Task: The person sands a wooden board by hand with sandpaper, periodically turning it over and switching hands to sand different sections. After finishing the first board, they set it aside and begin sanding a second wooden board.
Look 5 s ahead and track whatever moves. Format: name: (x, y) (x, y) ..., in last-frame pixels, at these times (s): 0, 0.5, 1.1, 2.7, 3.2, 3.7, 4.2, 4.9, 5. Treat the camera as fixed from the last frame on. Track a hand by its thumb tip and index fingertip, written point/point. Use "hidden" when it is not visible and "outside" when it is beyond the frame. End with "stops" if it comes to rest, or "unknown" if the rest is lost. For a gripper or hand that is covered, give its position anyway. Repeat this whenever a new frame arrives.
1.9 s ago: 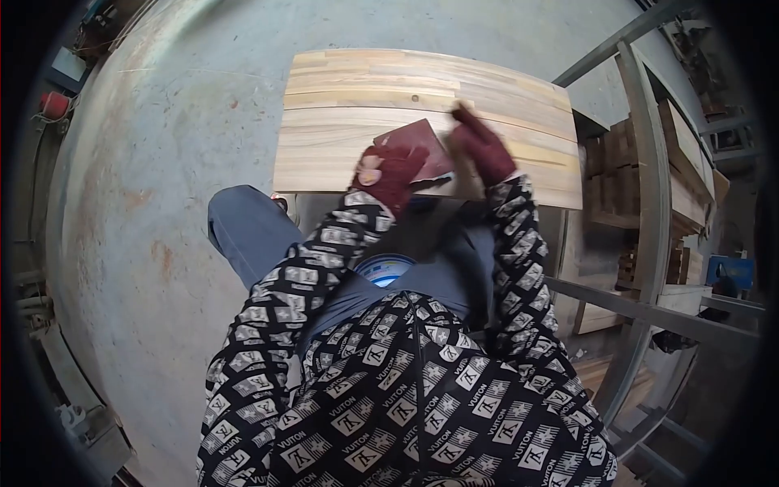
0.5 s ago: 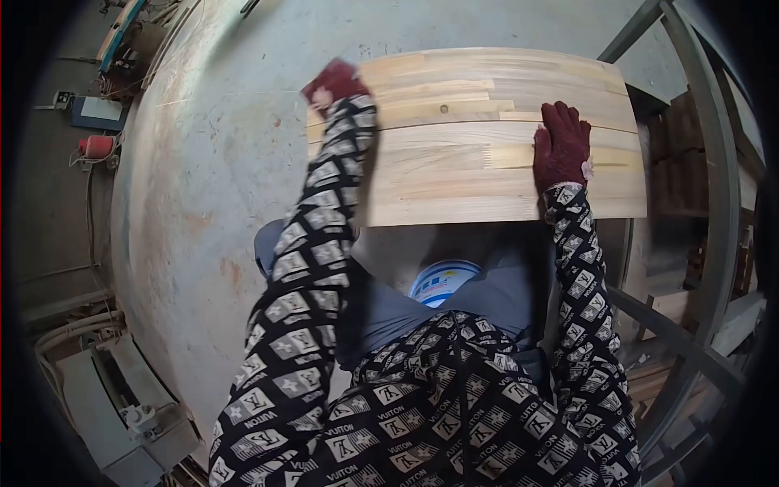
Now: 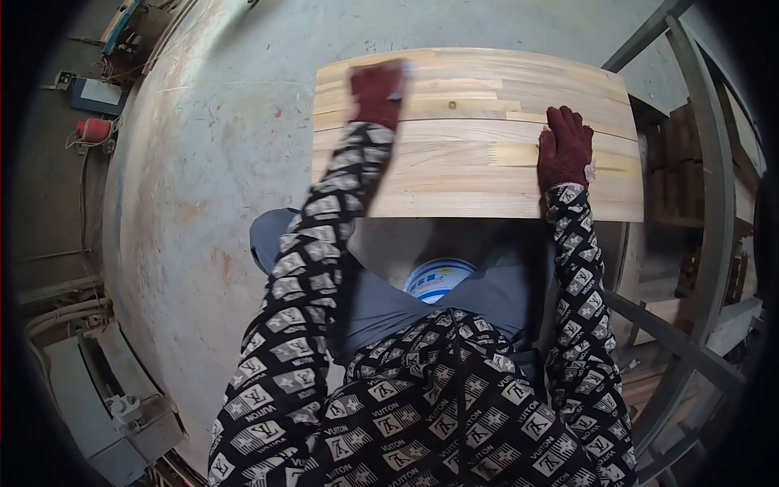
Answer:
reddish-brown sandpaper pad: (380, 83) (504, 153) (412, 153) (488, 158) (326, 154) (398, 180) (478, 198) (492, 200) (460, 198)
left hand: (406, 79)/(399, 69) (521, 178)/(524, 149) (436, 160)/(428, 139) (495, 177)/(499, 150) (357, 155)/(343, 135) (418, 189)/(413, 164) (482, 205)/(482, 175) (508, 211)/(509, 187) (484, 219)/(482, 191)

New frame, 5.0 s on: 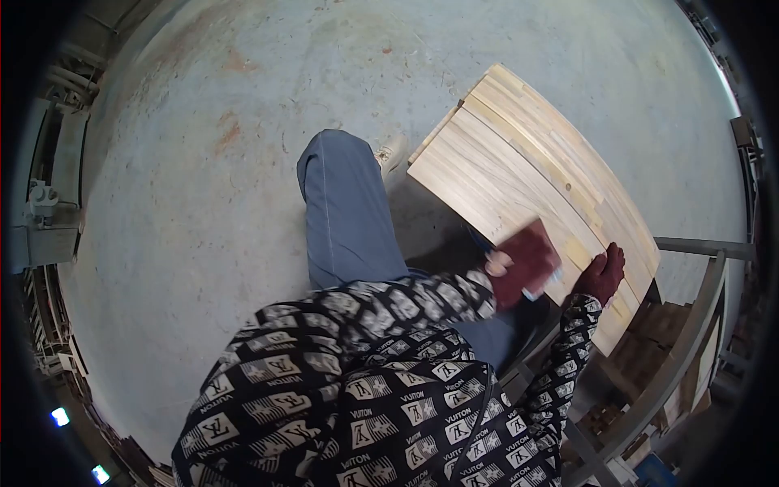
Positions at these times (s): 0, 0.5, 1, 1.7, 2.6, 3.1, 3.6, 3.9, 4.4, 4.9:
reddish-brown sandpaper pad: (528, 254) (539, 257) (471, 125) (483, 102) (532, 127) (491, 85) (597, 225) (484, 112) (558, 253) (518, 157)
left hand: (534, 282)/(547, 262) (546, 268)/(552, 255) (486, 147)/(487, 136) (501, 128)/(501, 124) (540, 133)/(541, 134) (510, 105)/(511, 96) (591, 244)/(603, 235) (500, 136)/(499, 131) (543, 272)/(567, 261) (521, 172)/(529, 164)

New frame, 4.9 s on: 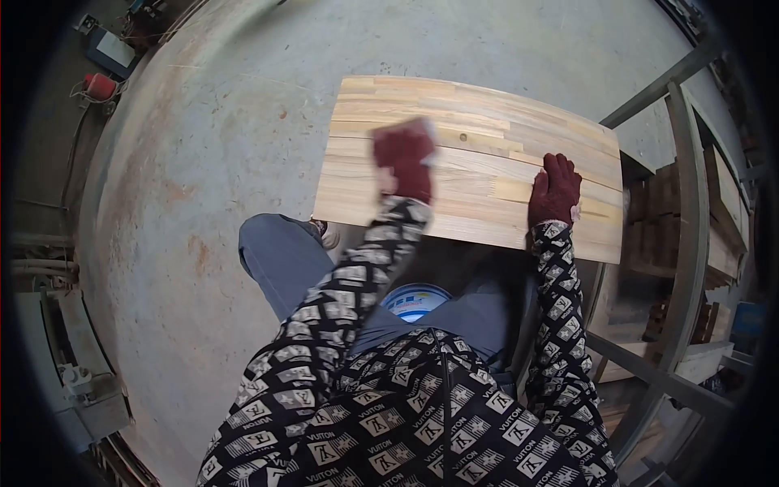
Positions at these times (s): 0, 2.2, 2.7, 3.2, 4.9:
reddish-brown sandpaper pad: (403, 144) (330, 200) (365, 192) (499, 207) (359, 97)
left hand: (415, 154)/(415, 142) (350, 216)/(346, 191) (380, 212)/(384, 186) (504, 228)/(514, 206) (385, 103)/(381, 91)

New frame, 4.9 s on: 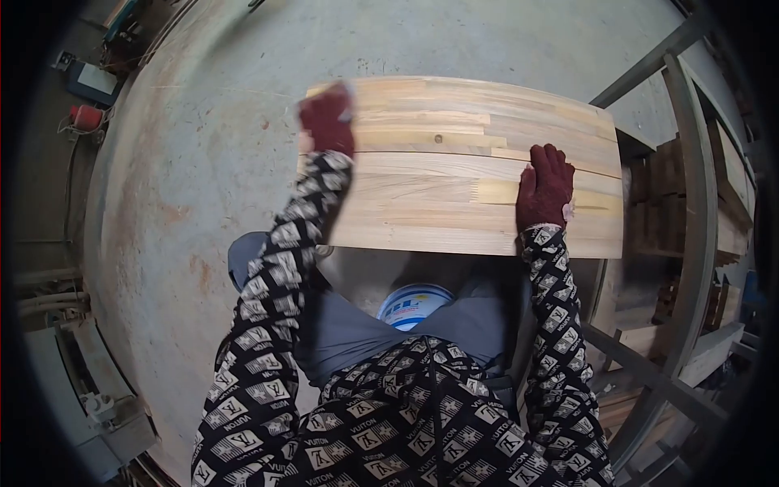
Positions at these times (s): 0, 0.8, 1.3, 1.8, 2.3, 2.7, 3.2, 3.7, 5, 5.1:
reddish-brown sandpaper pad: (326, 107) (336, 120) (481, 208) (343, 204) (455, 208) (483, 228) (530, 197) (529, 160) (396, 104) (483, 97)
left hand: (354, 110)/(348, 98) (362, 124)/(359, 111) (487, 224)/(490, 201) (367, 219)/(357, 194) (469, 236)/(475, 196) (480, 270)/(496, 222) (327, 139)/(299, 133) stops
right hand: (533, 170)/(536, 151) (532, 171)/(533, 154) (528, 173)/(528, 155) (528, 171)/(530, 153) (472, 251)/(463, 210) (476, 244)/(477, 216) (534, 210)/(526, 179) (519, 169)/(509, 148) (402, 115)/(397, 99) (477, 99)/(474, 82)

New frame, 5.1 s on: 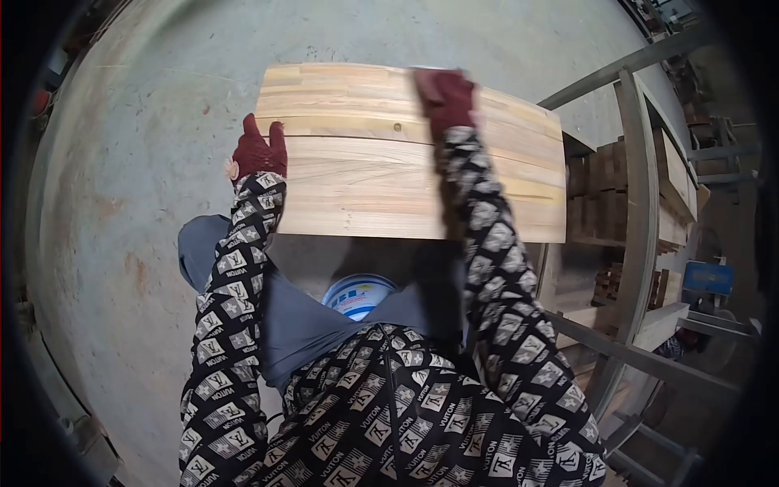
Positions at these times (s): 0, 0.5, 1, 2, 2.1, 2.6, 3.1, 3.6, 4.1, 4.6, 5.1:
reddish-brown sandpaper pad: (441, 91) (382, 118) (548, 187) (393, 202) (376, 211) (520, 185) (496, 173) (354, 195) (520, 167) (453, 127) (334, 102)
right hand: (435, 93)/(434, 77) (382, 129)/(386, 110) (530, 180)/(535, 164) (401, 227)/(397, 196) (387, 235)/(378, 201) (494, 187)/(509, 169) (477, 185)/(486, 161) (354, 214)/(356, 180) (509, 171)/(514, 147) (444, 134)/(443, 116) (339, 114)/(336, 94)

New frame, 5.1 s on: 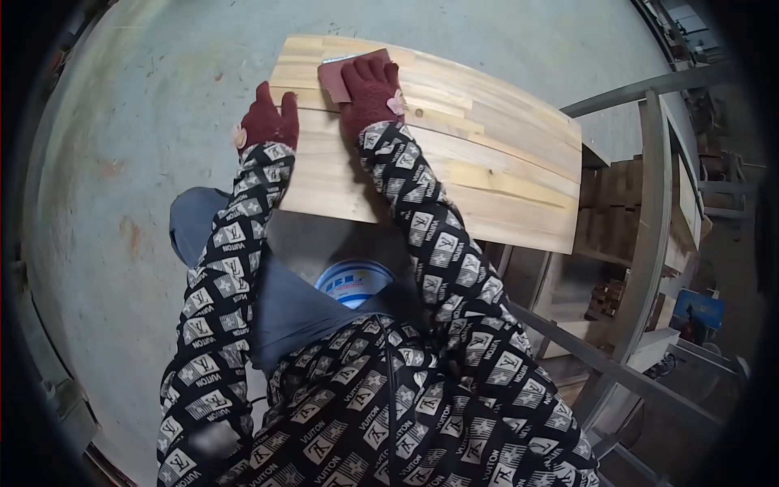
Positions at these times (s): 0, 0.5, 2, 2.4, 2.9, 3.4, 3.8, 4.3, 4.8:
reddish-brown sandpaper pad: (355, 78) (553, 127) (529, 162) (437, 173) (397, 177) (555, 225) (431, 195) (431, 180) (557, 173)
right hand: (360, 91)/(359, 70) (535, 120)/(541, 107) (514, 160)/(520, 143) (437, 188)/(439, 161) (399, 200)/(399, 166) (542, 219)/(548, 203) (434, 214)/(436, 183) (422, 199)/(430, 168) (545, 169)/(549, 152)

